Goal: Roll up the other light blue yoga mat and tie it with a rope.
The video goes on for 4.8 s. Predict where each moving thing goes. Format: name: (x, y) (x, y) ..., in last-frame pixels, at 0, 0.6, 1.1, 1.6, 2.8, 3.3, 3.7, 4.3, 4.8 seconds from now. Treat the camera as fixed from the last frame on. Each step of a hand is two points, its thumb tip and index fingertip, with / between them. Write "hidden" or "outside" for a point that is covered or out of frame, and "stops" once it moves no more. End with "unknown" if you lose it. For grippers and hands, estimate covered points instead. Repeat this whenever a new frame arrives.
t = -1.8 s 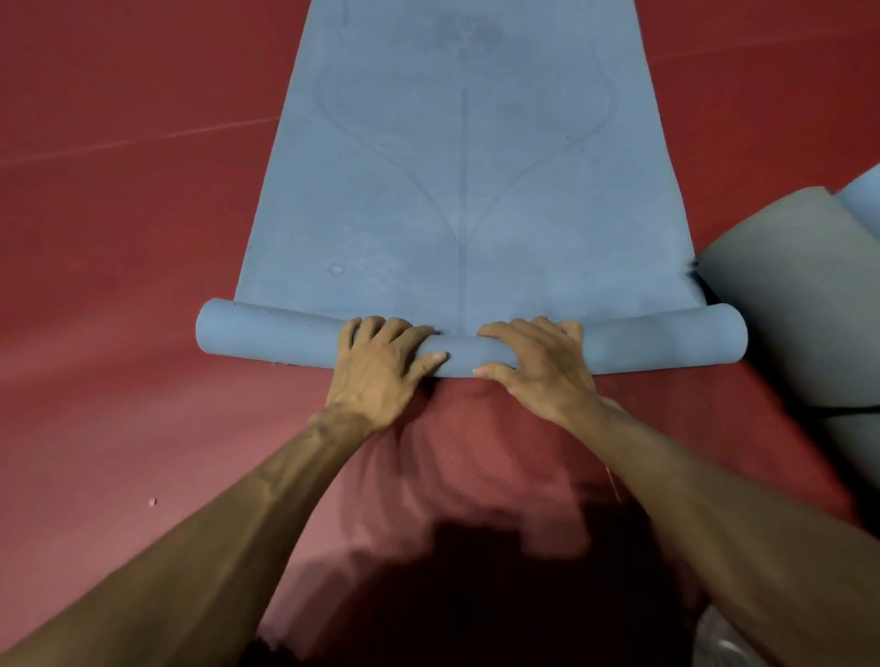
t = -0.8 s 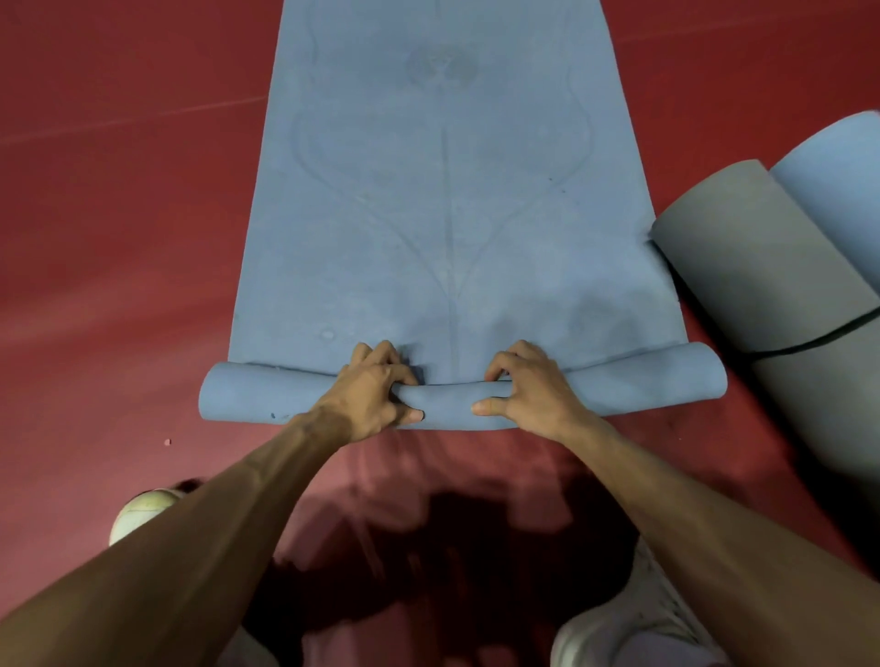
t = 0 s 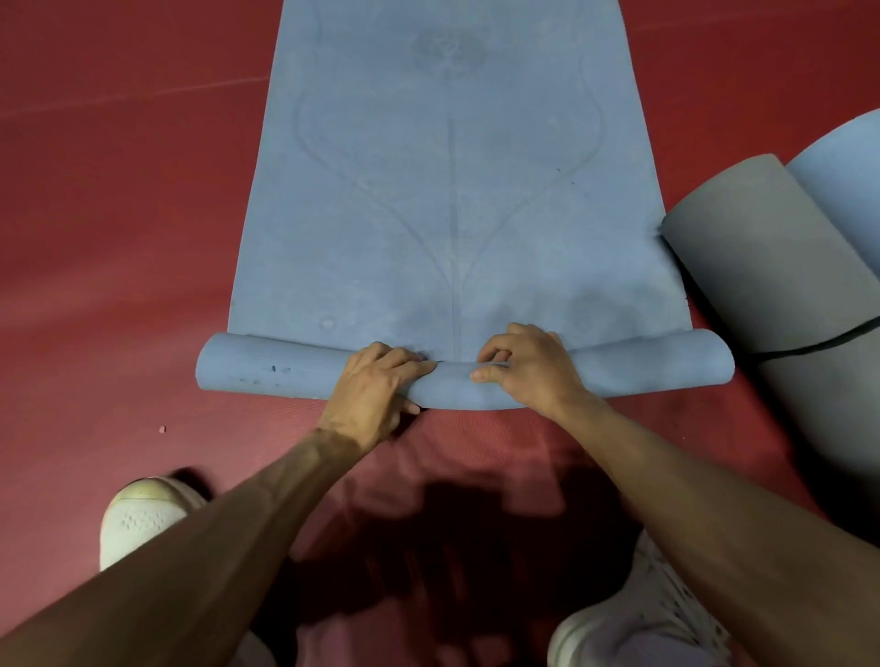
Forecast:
light blue yoga mat: (458, 231) (457, 219) (459, 195) (462, 185) (457, 160) (446, 196) (442, 223) (441, 213) (444, 187)
left hand: (410, 411)/(431, 364) (416, 357)/(439, 342) (433, 357)/(422, 318) (425, 308)/(437, 282) (407, 315)/(406, 259) (386, 388)/(394, 331) (388, 417)/(401, 367) (381, 341)/(397, 315) (402, 337)/(399, 305)
right hand: (470, 372)/(483, 365) (489, 393)/(482, 345) (482, 338)/(468, 307) (482, 310)/(472, 290) (464, 317)/(473, 264) (452, 393)/(458, 339) (450, 433)/(458, 372) (462, 407)/(474, 324) (442, 344)/(452, 300)

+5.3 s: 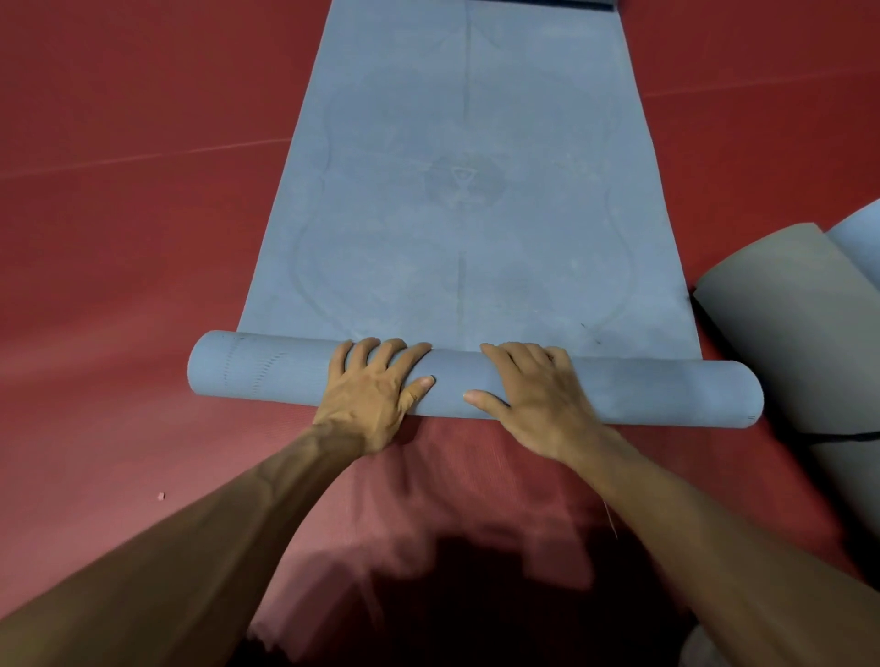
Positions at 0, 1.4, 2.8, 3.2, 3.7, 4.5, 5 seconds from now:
light blue yoga mat: (470, 245) (452, 240) (439, 290) (434, 267) (425, 316) (422, 277) (424, 260)
left hand: (427, 377)/(422, 346) (393, 367)/(389, 359) (390, 358)/(380, 386) (385, 358)/(377, 378) (383, 486)/(364, 444) (391, 388)/(377, 402) (370, 379)/(366, 386)
right hand: (468, 391)/(484, 345) (480, 438)/(488, 373) (449, 503)/(473, 390) (452, 432)/(460, 368) (447, 527)/(448, 463) (474, 497)/(475, 399) (490, 455)/(466, 369)

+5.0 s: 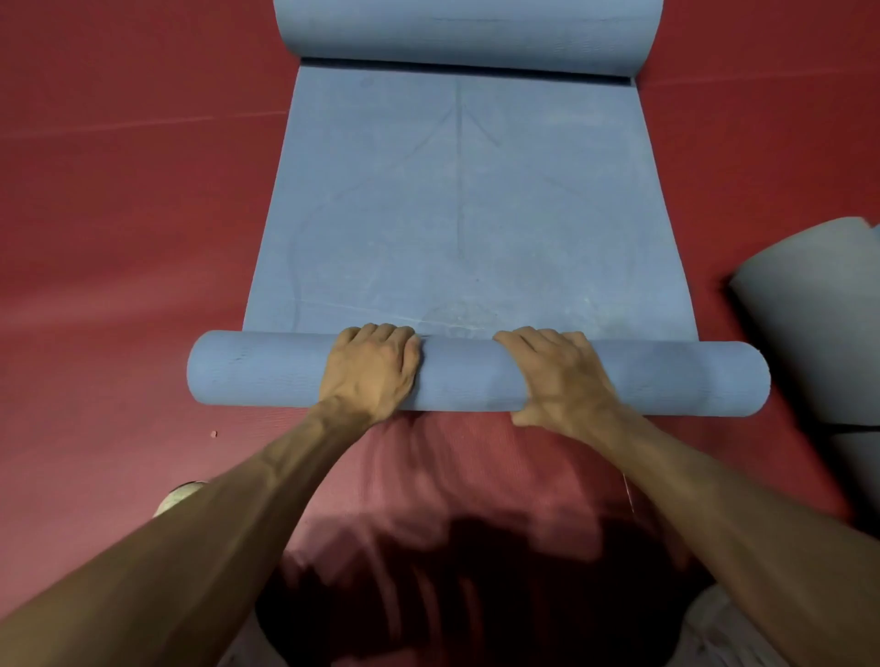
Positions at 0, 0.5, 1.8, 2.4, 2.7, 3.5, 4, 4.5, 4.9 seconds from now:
light blue yoga mat: (470, 231) (467, 265) (469, 245) (469, 277) (469, 296) (465, 262) (468, 274) (471, 317) (475, 299)
left hand: (413, 339)/(405, 349) (415, 445)/(394, 398) (424, 345)/(422, 344) (401, 444)/(399, 378) (414, 448)/(405, 391) (408, 313)/(394, 343) (406, 369)/(395, 344) (413, 445)/(381, 373) (418, 359)/(395, 344)
right hand: (518, 421)/(500, 340) (518, 468)/(486, 398) (492, 432)/(499, 339) (509, 457)/(493, 390) (500, 477)/(489, 405) (507, 455)/(511, 341) (503, 437)/(497, 356) (489, 482)/(484, 391) (478, 438)/(497, 357)

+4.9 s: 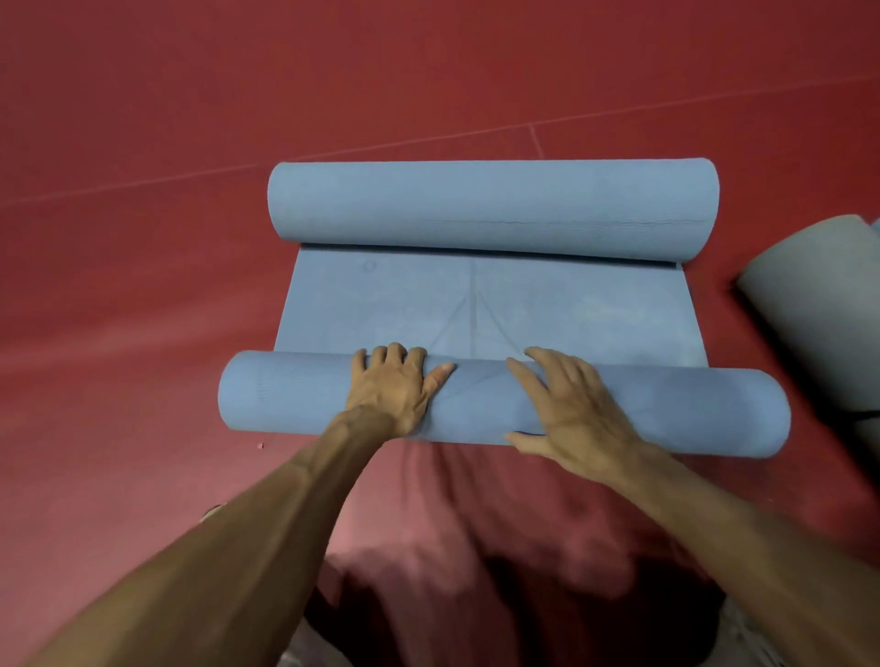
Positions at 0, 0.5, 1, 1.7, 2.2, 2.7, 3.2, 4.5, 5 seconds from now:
light blue yoga mat: (495, 309) (494, 290) (489, 306) (493, 345) (488, 336) (487, 367) (483, 354) (474, 307) (489, 376)
left hand: (446, 366)/(423, 355) (448, 303)/(439, 326) (446, 358)/(431, 330) (448, 384)/(432, 364) (439, 322)/(426, 348) (421, 389)/(409, 377) (444, 381)/(421, 354) (407, 275)/(393, 245) (417, 384)/(404, 345)
right hand: (506, 437)/(518, 362) (506, 444)/(514, 339) (511, 419)/(497, 336) (513, 455)/(501, 356) (531, 450)/(512, 340) (521, 445)/(495, 356) (479, 353)/(489, 309) (512, 390)/(492, 302) (501, 450)/(483, 355)

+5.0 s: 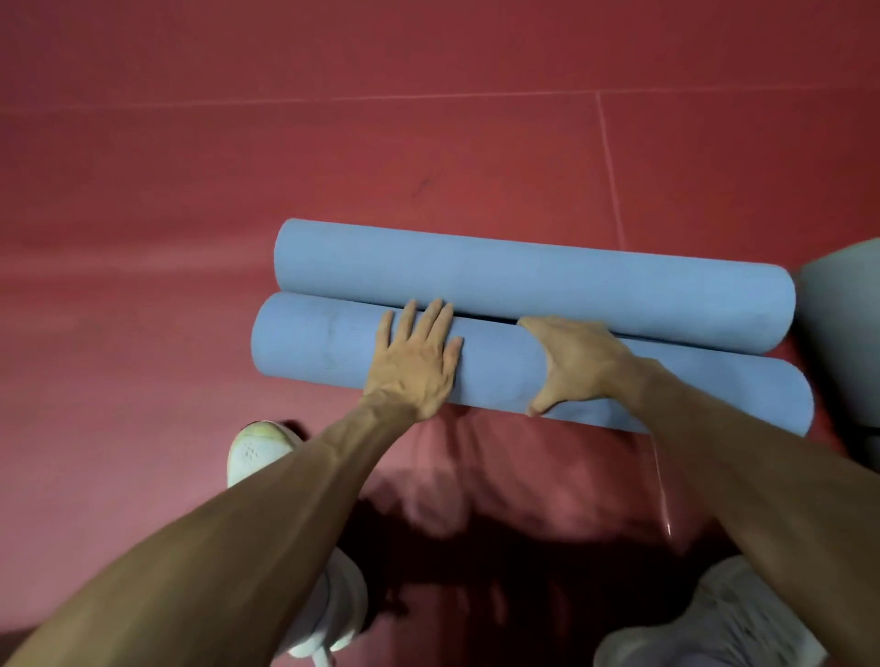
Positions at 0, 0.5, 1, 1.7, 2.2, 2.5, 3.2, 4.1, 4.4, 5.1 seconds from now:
light blue yoga mat: (523, 341) (521, 336) (521, 302) (522, 315) (524, 353) (518, 333) (517, 306) (528, 352) (528, 334) (525, 359)
left hand: (456, 338)/(445, 301) (459, 331)/(449, 305) (473, 246)/(462, 216) (473, 276)/(461, 252) (472, 330)/(469, 302) (470, 288)/(472, 255) (468, 237)/(467, 220) (473, 322)/(455, 311) (475, 285)/(467, 283) (468, 311)/(456, 315)
right hand: (523, 411)/(518, 321) (522, 411)/(529, 314) (539, 376)/(544, 293) (535, 378)/(537, 288) (542, 418)/(538, 325) (548, 375)/(553, 316) (549, 364)/(529, 263) (543, 420)/(527, 304) (547, 434)/(540, 312) (559, 430)/(544, 325)

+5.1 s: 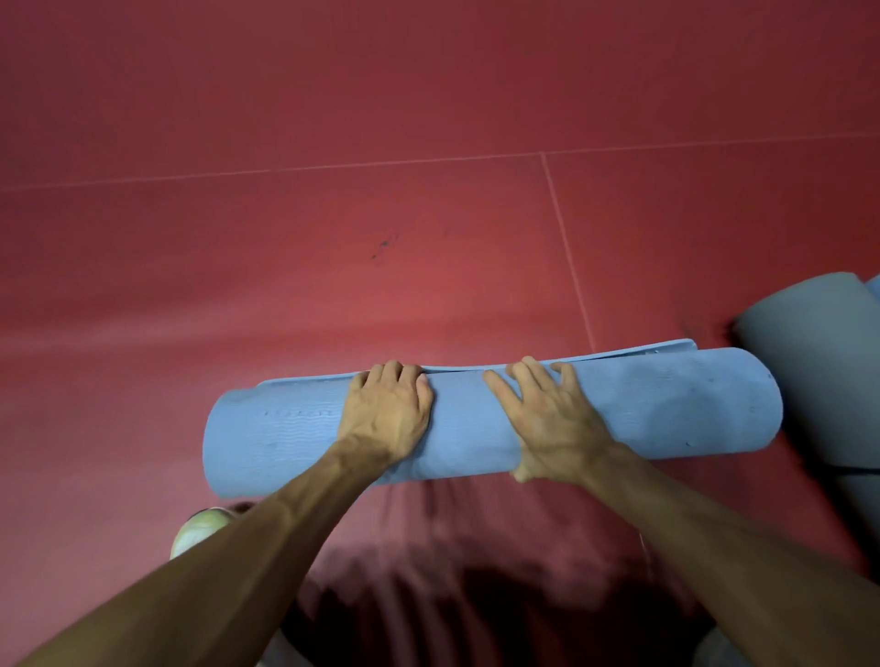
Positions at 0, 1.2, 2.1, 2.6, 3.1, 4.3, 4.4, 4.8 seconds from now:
light blue yoga mat: (488, 419) (488, 424) (501, 430) outside hidden hidden hidden hidden
left hand: (424, 376)/(417, 377) (523, 404)/(487, 376) (512, 509)/(503, 367) outside unknown
right hand: (530, 494)/(506, 382) (512, 429)/(536, 341) (624, 394)/(626, 350) unknown

